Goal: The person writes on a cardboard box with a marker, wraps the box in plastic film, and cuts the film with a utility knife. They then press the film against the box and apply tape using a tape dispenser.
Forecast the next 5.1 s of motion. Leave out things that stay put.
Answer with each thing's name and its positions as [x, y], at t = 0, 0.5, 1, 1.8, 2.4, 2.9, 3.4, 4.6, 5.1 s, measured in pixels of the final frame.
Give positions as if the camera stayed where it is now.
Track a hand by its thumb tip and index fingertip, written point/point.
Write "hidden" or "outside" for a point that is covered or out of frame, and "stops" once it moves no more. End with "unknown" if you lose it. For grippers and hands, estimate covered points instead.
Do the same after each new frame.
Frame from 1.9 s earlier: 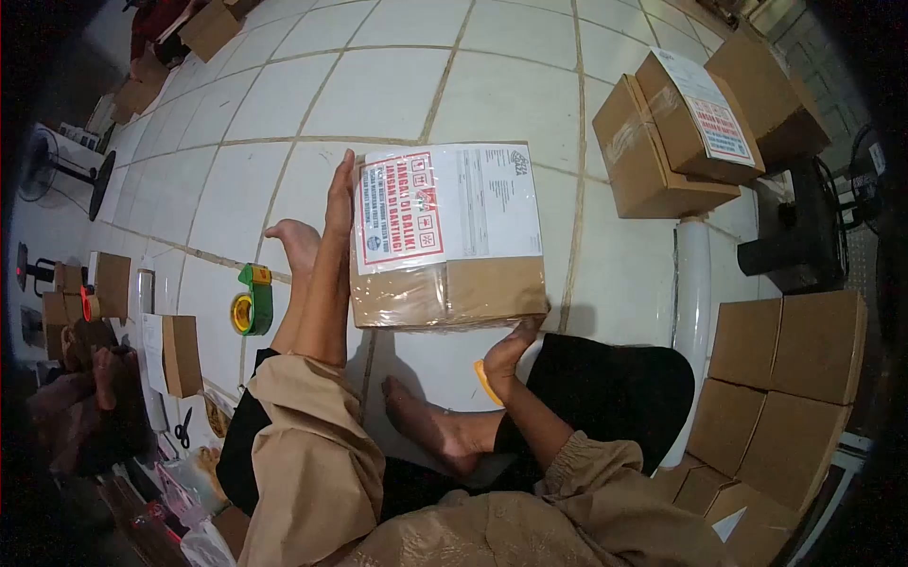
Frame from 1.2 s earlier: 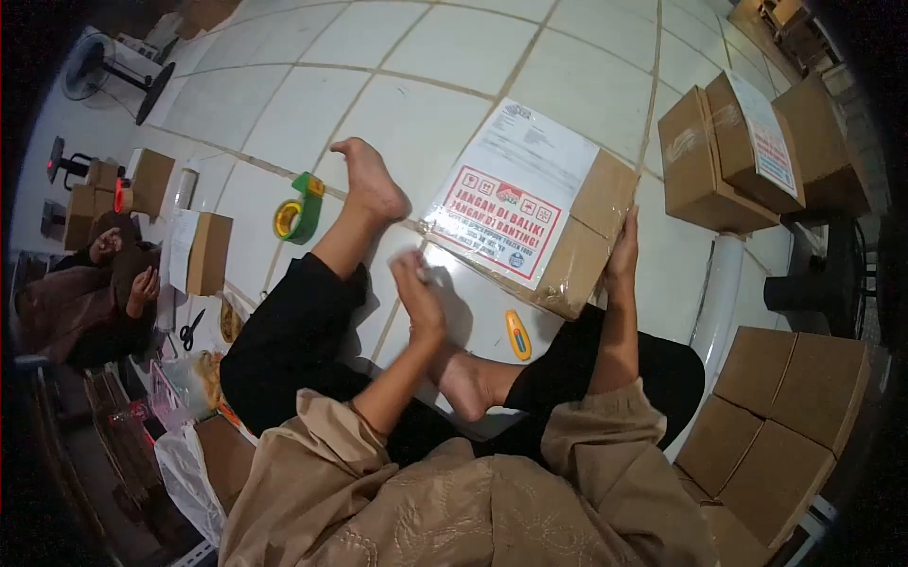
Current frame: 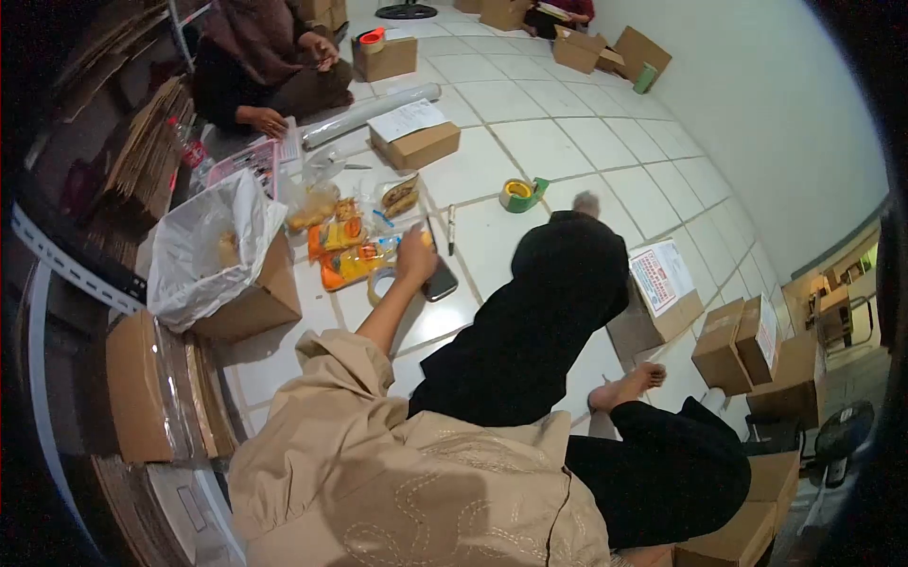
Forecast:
taped cardboard box with red warning label: [655, 299] [655, 299] [655, 299] [658, 293] [665, 293] [665, 293] [665, 293] [635, 308] [644, 309]
yellow-orange utility knife: [426, 238] [440, 243] [452, 247] [452, 247] [452, 247] hidden hidden hidden hidden
white marker with black tip: [451, 230] [482, 221] [518, 211] [632, 244] [651, 224] [665, 264] [673, 256] [637, 221] [657, 239]
black marker cap: [451, 249] hidden hidden hidden [658, 236] [670, 298] [670, 294] hidden [667, 340]
left hand: [428, 247]/[423, 229] [449, 246]/[441, 246] [525, 212]/[526, 213] [641, 252]/[638, 249] [649, 233]/[647, 230] [667, 298]/[669, 295] [675, 285]/[674, 282] [639, 213]/[635, 215] [656, 248]/[655, 246]
right hand: [667, 470]/[663, 463] [663, 450]/[659, 442] [717, 476]/[717, 469] [677, 340]/[665, 326] [699, 318]/[701, 320] [664, 303]/[658, 307] [663, 296]/[668, 299] [682, 343]/[683, 352] [660, 338]/[671, 339]

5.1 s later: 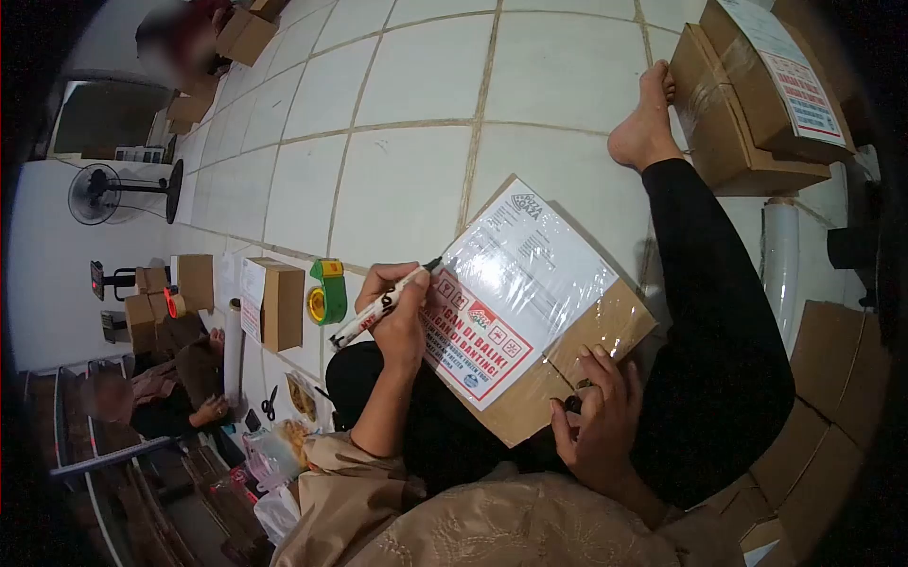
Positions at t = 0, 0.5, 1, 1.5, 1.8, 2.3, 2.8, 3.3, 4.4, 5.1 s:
white marker with black tip: [383, 305] [414, 308] [417, 322] [423, 321] [409, 331] [430, 335] [429, 341] [431, 351] [446, 357] [445, 364]
left hand: [418, 272]/[414, 270] [450, 271]/[443, 273] [447, 281]/[441, 283] [457, 278]/[450, 282] [442, 289]/[436, 295] [462, 293]/[454, 293] [465, 300]/[455, 297] [469, 305]/[457, 302] [485, 313]/[476, 311] [487, 321]/[478, 316]

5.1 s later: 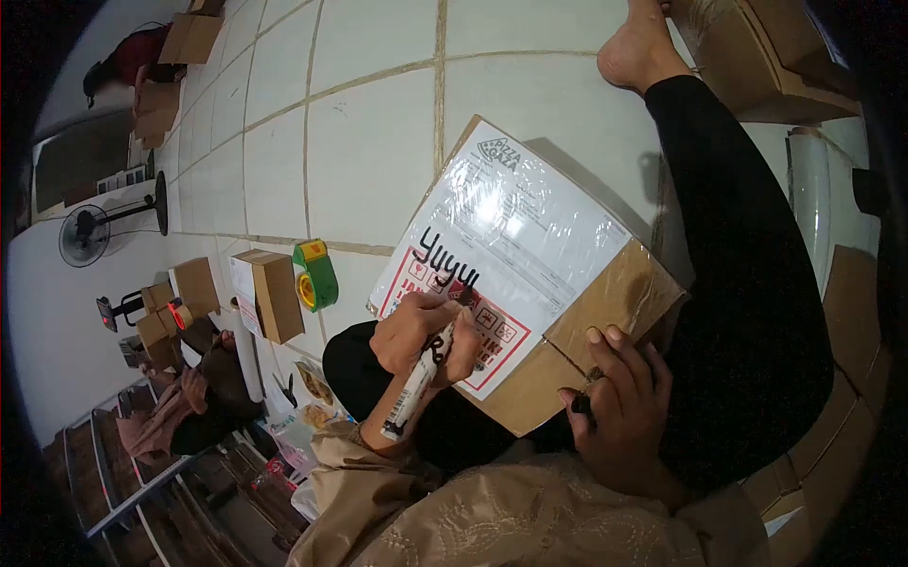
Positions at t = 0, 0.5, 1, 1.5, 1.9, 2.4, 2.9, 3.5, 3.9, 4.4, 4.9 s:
white marker with black tip: [421, 369] [405, 365] [417, 371] [469, 382] [470, 390] [472, 403] [473, 406] [479, 414] [486, 413] [493, 415] [504, 419]
black marker cap: [580, 404] [577, 411] [576, 433] [575, 452] stops
left hand: [467, 307]/[455, 304] [454, 314]/[444, 317] [467, 341]/[456, 335] [511, 330]/[496, 327] [516, 336]/[500, 336] [513, 344]/[500, 347] [523, 348]/[505, 346] [526, 354]/[511, 351] [536, 355]/[522, 355] [545, 365]/[530, 362] [553, 361]/[539, 359]
right hand: [577, 396]/[594, 396] [578, 403]/[593, 405] [590, 450]/[595, 435] [579, 449]/[592, 441] [581, 447]/[593, 440] [583, 449]/[595, 444] stops

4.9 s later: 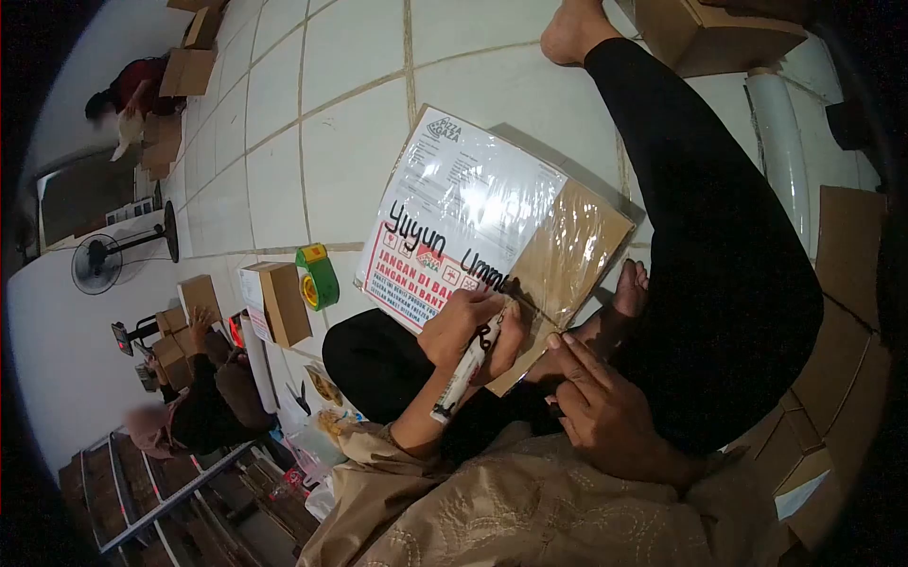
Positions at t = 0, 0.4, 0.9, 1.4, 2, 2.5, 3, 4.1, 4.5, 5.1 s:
white marker with black tip: [468, 361] [474, 374] [483, 383] [482, 397] [491, 395] [496, 391] [493, 403] [319, 333] [359, 315] [353, 331]
left hand: [510, 302]/[495, 300] [519, 326]/[504, 323] [523, 321]/[509, 318] [531, 337]/[516, 333] [540, 335]/[528, 329] [538, 335]/[528, 331] [535, 346]/[527, 342] [334, 306]/[334, 300] [369, 278]/[366, 277] [359, 292]/[359, 295]
right hand: [561, 397]/[575, 399] [557, 400]/[573, 398] [563, 402]/[577, 399] [564, 402]/[576, 399] [566, 403]/[576, 396] [565, 403]/[577, 398] [563, 404]/[572, 395] [523, 458]/[532, 439] [522, 451]/[535, 430] [525, 449]/[537, 433]

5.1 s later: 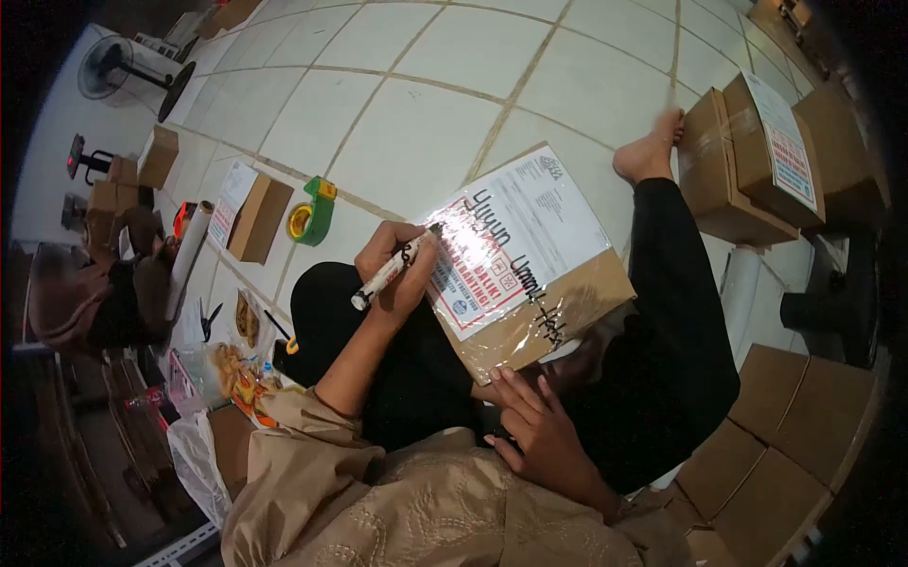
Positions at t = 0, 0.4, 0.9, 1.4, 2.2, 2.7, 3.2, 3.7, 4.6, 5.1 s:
white marker with black tip: [394, 268] [405, 273] [408, 280] [402, 293] [408, 309] [413, 317] [428, 326] [436, 387] [418, 418] [289, 372]
black marker cap: hidden hidden hidden hidden hidden hidden hidden [543, 425] [483, 438] [382, 380]
left hand: [427, 237]/[421, 240] [435, 242]/[426, 241] [441, 251]/[434, 249] [439, 263]/[432, 261] [446, 276]/[433, 276] [453, 285]/[443, 284] [467, 298]/[458, 294] [474, 359]/[464, 352] [477, 435]/[453, 445] [334, 350]/[349, 363]
right hand: [495, 438]/[510, 426] [499, 437]/[513, 426] [501, 437]/[514, 427] [502, 437]/[516, 430] [500, 436]/[514, 427] [504, 439]/[512, 424] [502, 437]/[516, 428] [544, 432]/[528, 402] [471, 459]/[470, 437] [438, 422]/[421, 439]

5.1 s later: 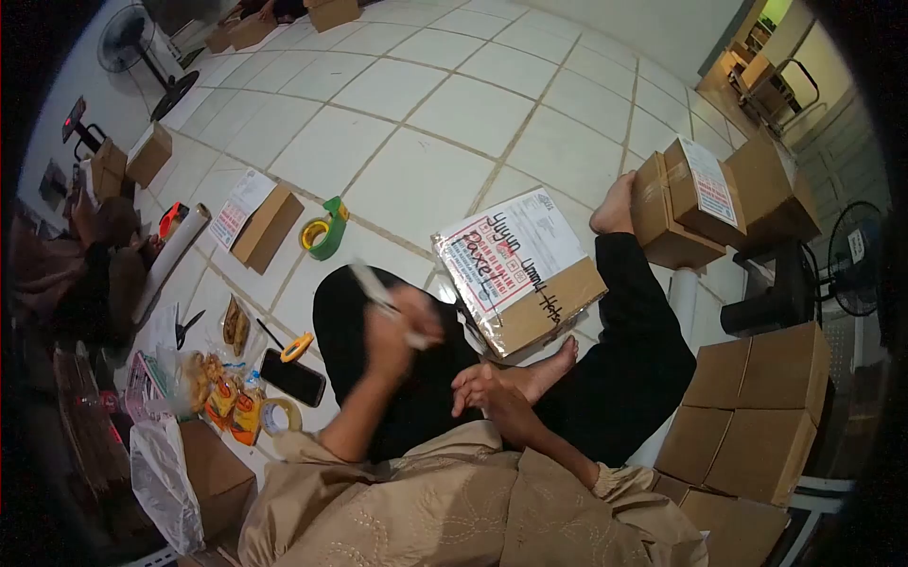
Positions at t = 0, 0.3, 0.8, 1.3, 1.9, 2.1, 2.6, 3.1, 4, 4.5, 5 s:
taped cardboard box with red warning label: [519, 274] [519, 274] [516, 272] [501, 221] [454, 120] stops
white marker with black tip: [386, 302] [288, 290] hidden hidden hidden hidden [297, 321] [297, 321] [297, 321] hidden hidden
black marker cap: [430, 344] hidden hidden hidden hidden hidden [323, 322] [323, 322] hidden hidden hidden
roll of clear plastic film: [680, 326] [680, 326] [680, 326] [680, 326] hidden hidden hidden hidden [678, 451] [569, 455] [568, 416]
left hand: [411, 298]/[417, 316] [294, 298]/[284, 302] [418, 184]/[430, 194] [444, 153]/[467, 182] [411, 75]/[436, 95] [403, 78]/[421, 97] [364, 286]/[369, 277] [455, 391]/[457, 379] [512, 523]/[565, 479] [459, 488]/[499, 434] [660, 258]/[654, 219]
right hand: [486, 371]/[466, 396] [565, 347]/[578, 336] [580, 304]/[573, 296] [569, 261]/[564, 252] [512, 110]/[492, 110] [513, 115]/[500, 113] [695, 262]/[696, 260] [664, 388]/[673, 374] [554, 549]/[563, 501] [648, 499]/[625, 473] [732, 252]/[724, 249]

